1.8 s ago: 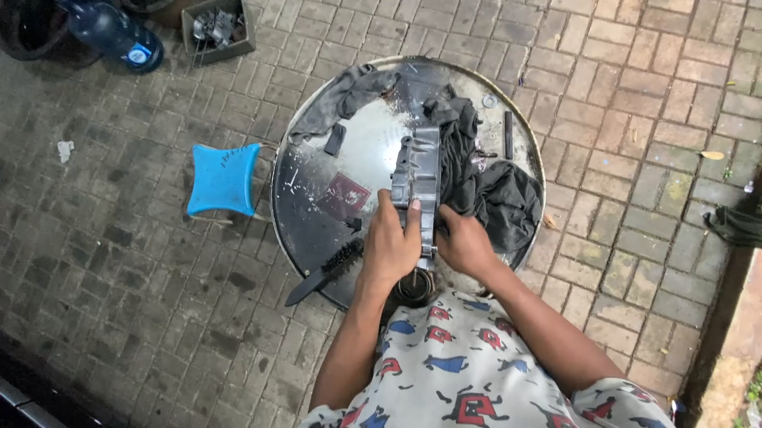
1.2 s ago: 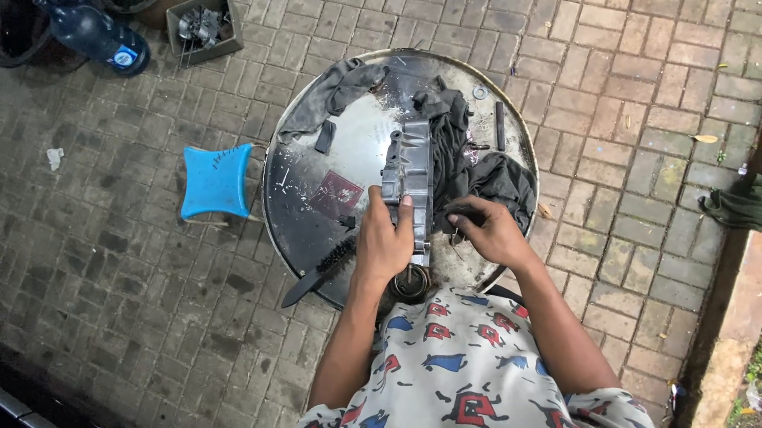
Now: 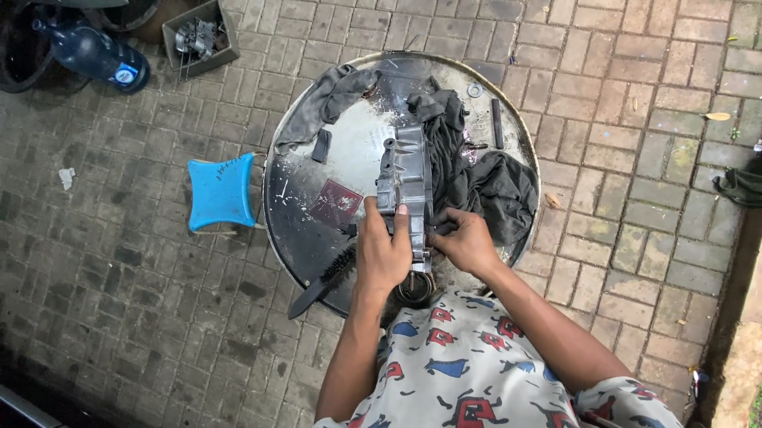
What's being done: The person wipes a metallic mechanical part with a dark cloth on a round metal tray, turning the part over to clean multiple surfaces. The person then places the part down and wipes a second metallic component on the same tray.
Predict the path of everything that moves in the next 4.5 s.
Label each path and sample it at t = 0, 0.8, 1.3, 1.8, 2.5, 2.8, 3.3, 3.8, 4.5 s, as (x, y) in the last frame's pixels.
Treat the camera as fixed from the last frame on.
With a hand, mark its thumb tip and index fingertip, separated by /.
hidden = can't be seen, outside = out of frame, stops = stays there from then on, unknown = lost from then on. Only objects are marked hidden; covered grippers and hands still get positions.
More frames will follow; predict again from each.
small dark wiping scrap: (442, 226) (438, 216) (431, 208) (433, 215) (426, 220) (431, 221) (425, 201) (418, 214) (420, 213)
left hand: (401, 208)/(372, 200) (401, 204)/(375, 196) (394, 204)/(369, 195) (387, 209)/(361, 201) (383, 211)/(357, 202) (384, 211)/(355, 203) (378, 212)/(354, 203) stops
right hand: (426, 233)/(433, 228) (433, 214)/(436, 220) (433, 211)/(434, 214) (420, 223)/(425, 208) (422, 217)/(424, 214) (415, 232)/(422, 221) (416, 209)/(416, 192) (416, 220)/(416, 212) (416, 214)/(412, 204)

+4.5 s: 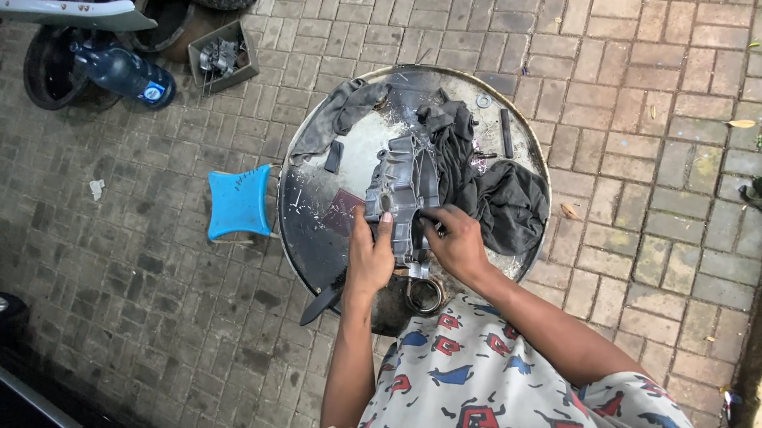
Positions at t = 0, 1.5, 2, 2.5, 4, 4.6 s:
right hand: (424, 222)/(419, 213) (419, 227)/(417, 223) (419, 232)/(419, 229) (422, 229)/(421, 224) (427, 227)/(421, 221) (435, 233)/(428, 227)

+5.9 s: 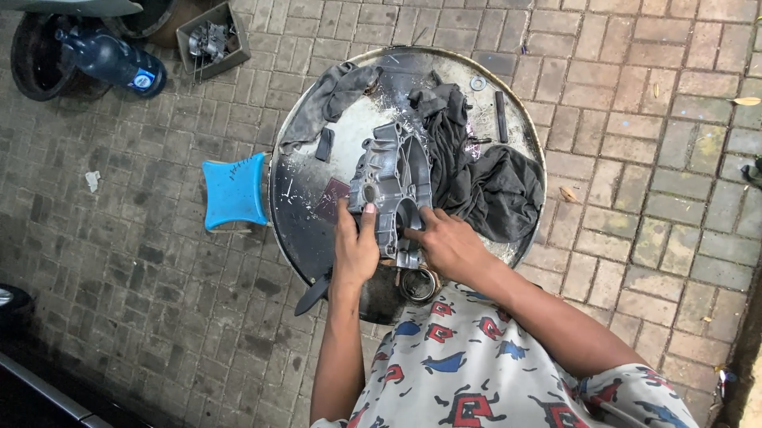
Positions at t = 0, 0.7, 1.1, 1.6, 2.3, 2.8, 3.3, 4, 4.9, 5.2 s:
grey metal engine casing: (391, 191) (399, 188) (404, 187) (404, 186) (404, 184) (402, 185) stops
small dark wiping scrap: (437, 204) (479, 184) (518, 125) hidden hidden hidden hidden hidden hidden hidden
thin dark abrasive stick: (500, 117) (500, 117) (500, 117) (491, 122) (420, 196) (431, 203) (425, 197) (431, 196) (424, 204) (420, 201)
left hand: (367, 203)/(341, 199) (382, 209)/(380, 208) (391, 202)/(388, 197) (399, 204)/(369, 198) (396, 203)/(371, 195) (397, 200)/(371, 195) (396, 200)/(371, 193) (393, 201)/(369, 193) (386, 198)/(369, 195) (380, 201)/(368, 195)
right hand: (425, 243)/(411, 239) (471, 201)/(468, 172) (508, 131)/(509, 121) (484, 134)/(476, 114) (447, 208)/(410, 198) (444, 218)/(411, 205) (436, 212)/(413, 199) (443, 203)/(418, 191) (437, 211)/(413, 207) (437, 207)/(411, 198)

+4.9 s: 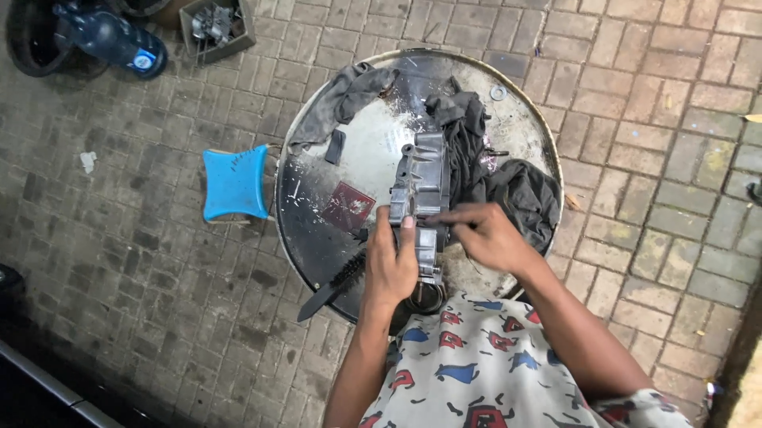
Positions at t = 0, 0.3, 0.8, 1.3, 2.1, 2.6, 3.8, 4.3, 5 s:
thin dark abrasive stick: (443, 222) (439, 219) (434, 222) (445, 252) (426, 246) (427, 246) (424, 236) (427, 241) (441, 244)
left hand: (406, 217)/(384, 207) (399, 219)/(383, 207) (411, 219)/(388, 209) (400, 235)/(386, 216) (413, 251)/(412, 207) (404, 247)/(405, 198) (414, 245)/(415, 203) (409, 248)/(412, 202) (405, 250)/(407, 201)
right hand: (456, 230)/(430, 224) (456, 226)/(429, 214) (450, 228)/(426, 220) (452, 263)/(419, 247) (445, 258)/(407, 235) (439, 253)/(402, 234) (439, 250)/(400, 231) (440, 253)/(409, 237) (454, 257)/(422, 237)

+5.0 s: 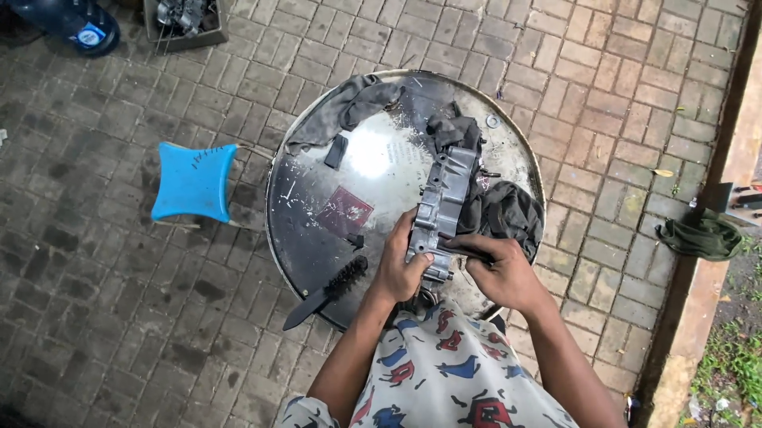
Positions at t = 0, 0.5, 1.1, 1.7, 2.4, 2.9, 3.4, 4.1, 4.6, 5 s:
thin dark abrasive stick: (464, 251) (462, 257) (461, 254) (460, 246) (456, 237) (459, 226) (466, 226) (472, 224) (470, 217) (482, 216)
right hand: (474, 264)/(446, 244) (473, 269)/(443, 252) (472, 270)/(444, 250) (474, 261)/(443, 244) (472, 253)/(445, 235) (474, 245)/(446, 226) (480, 247)/(450, 230) (479, 245)/(446, 220) (479, 237)/(447, 208) (470, 226)/(463, 202)

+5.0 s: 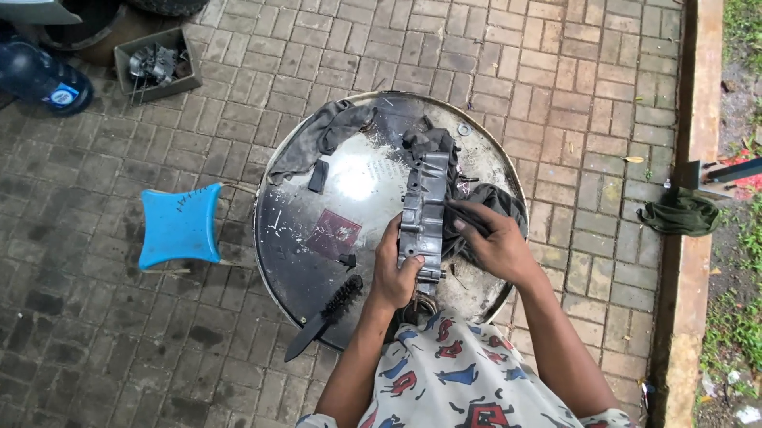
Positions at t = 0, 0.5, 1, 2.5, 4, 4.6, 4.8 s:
grey metal engine casing: (425, 218) (424, 217) (424, 220) (425, 217) (430, 221) (440, 211) (442, 209)
thin dark abrasive stick: (467, 216) (452, 224) (452, 218) (448, 216) (487, 253) (486, 221) (496, 229)
left hand: (423, 259)/(420, 215) (421, 257)/(417, 213) (422, 258)/(417, 212) (424, 256)/(421, 210) (423, 254)/(420, 207) (437, 235)/(405, 216) (444, 219)/(405, 208)
right hand: (457, 228)/(447, 205) (461, 226)/(434, 211) (464, 229)/(435, 210) (460, 231)/(427, 208) (485, 255)/(474, 235) (494, 228)/(491, 211) (506, 239)/(500, 225)

